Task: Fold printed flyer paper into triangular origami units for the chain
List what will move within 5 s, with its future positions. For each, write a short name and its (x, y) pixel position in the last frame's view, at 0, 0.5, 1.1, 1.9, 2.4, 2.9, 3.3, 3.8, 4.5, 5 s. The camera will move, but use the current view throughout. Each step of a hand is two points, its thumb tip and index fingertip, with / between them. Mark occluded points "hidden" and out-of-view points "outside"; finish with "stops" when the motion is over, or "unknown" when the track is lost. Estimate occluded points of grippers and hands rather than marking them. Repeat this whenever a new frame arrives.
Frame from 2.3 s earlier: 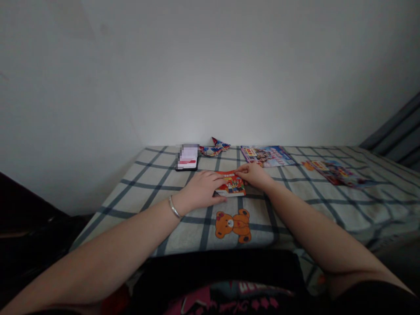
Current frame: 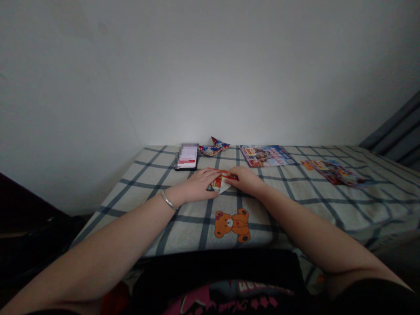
left hand: (217, 193)/(221, 175) (222, 193)/(223, 175) (225, 193)/(223, 174) (228, 191)/(223, 175) (227, 191)/(223, 175) (226, 190)/(223, 176) (226, 191)/(224, 187) (223, 185)/(219, 183) stops
right hand: (225, 181)/(226, 180) (227, 181)/(228, 180) (227, 180)/(230, 179) (227, 180)/(229, 178) (227, 180)/(229, 178) (226, 178)/(229, 176) (227, 177)/(229, 175) (229, 181)/(225, 183) (235, 176)/(233, 177) (241, 170)/(240, 169)

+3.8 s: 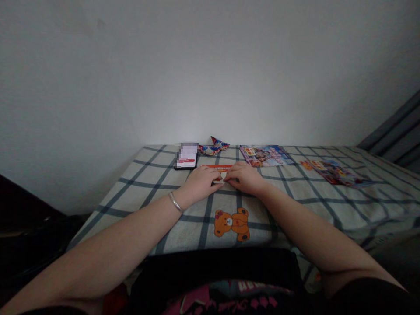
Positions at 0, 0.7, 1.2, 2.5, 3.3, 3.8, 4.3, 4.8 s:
left hand: (223, 185)/(219, 183) (222, 186)/(220, 184) (221, 186)/(221, 184) (211, 182)/(219, 183) (229, 192)/(224, 181) (226, 191)/(224, 188) (217, 183)/(223, 178) (214, 181)/(222, 179)
right hand: (229, 181)/(225, 183) (235, 175)/(233, 176) (241, 169)/(240, 169) (240, 172)/(232, 168) (240, 168)/(233, 165) (238, 170)/(232, 167) (233, 182)/(228, 171) (234, 183)/(227, 177)

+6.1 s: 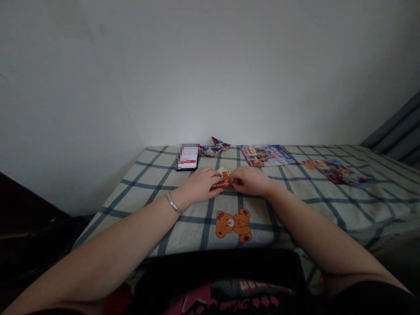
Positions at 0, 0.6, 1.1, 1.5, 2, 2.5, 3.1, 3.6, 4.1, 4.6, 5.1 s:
left hand: (222, 190)/(223, 183) (220, 184)/(222, 184) (215, 178)/(221, 167) (215, 178)/(221, 167) (220, 180)/(221, 175) (219, 178)/(221, 173) (218, 180)/(223, 180) (218, 184)/(225, 182) (219, 181)/(226, 174) (219, 182)/(226, 175) (219, 179)/(224, 176)
right hand: (234, 185)/(232, 186) (233, 185)/(231, 184) (227, 178)/(228, 176) (226, 176)/(228, 174) (228, 180)/(230, 176) (226, 177)/(230, 175) (231, 176)/(230, 172) (237, 178)/(231, 169) (236, 180)/(231, 175) (236, 181)/(238, 181) (234, 177)/(237, 175)

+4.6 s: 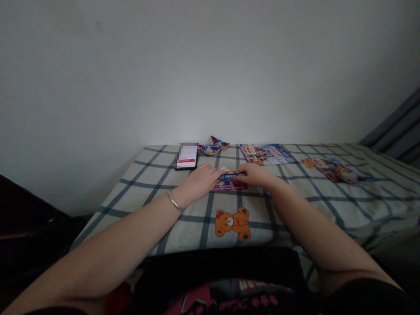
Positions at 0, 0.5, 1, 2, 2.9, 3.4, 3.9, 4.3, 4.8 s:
left hand: (218, 181)/(225, 174) (218, 178)/(223, 175) (220, 182)/(227, 180) (207, 181)/(213, 186) (202, 180)/(206, 185) (212, 182)/(219, 174) (212, 179)/(220, 164) (213, 172)/(221, 159) (210, 179)/(224, 177)
right hand: (235, 180)/(237, 180) (233, 175)/(236, 174) (239, 172)/(235, 168) (248, 176)/(244, 177) (248, 170)/(245, 173) (241, 175)/(241, 174) (236, 174)/(237, 173) (236, 170)/(234, 170) (236, 175)/(235, 176)

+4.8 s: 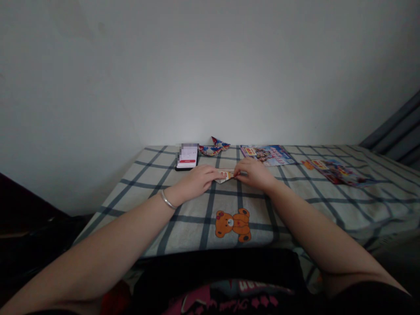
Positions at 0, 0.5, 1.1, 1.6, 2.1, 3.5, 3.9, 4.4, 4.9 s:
left hand: (211, 179)/(225, 178) (217, 191)/(223, 188) (218, 189)/(227, 189) (220, 188)/(230, 186) (221, 189)/(230, 185) (217, 189)/(226, 185) (222, 189)/(235, 183) (214, 186)/(230, 191) (221, 186)/(224, 183)
right hand: (236, 176)/(235, 177) (237, 184)/(232, 186) (231, 183)/(229, 183) (233, 180)/(231, 177) (238, 181)/(234, 183) (245, 173)/(241, 173) (239, 175)/(234, 174) (244, 173)/(232, 170) (240, 174)/(229, 170)

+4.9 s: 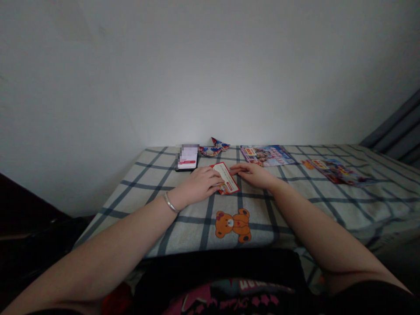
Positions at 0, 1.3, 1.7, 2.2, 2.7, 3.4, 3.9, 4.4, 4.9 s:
left hand: (221, 187)/(224, 184) (222, 189)/(219, 186) (222, 201)/(222, 179) (222, 193)/(221, 180) (222, 189)/(217, 184) (220, 189)/(214, 185) (217, 181)/(212, 177) (216, 178)/(211, 177) (215, 178)/(216, 173)
right hand: (240, 174)/(229, 170) (237, 177)/(231, 172) (238, 178)/(232, 173) (236, 180)/(232, 177) (231, 193)/(231, 184) (237, 187)/(241, 186) (230, 180)/(232, 178) stops

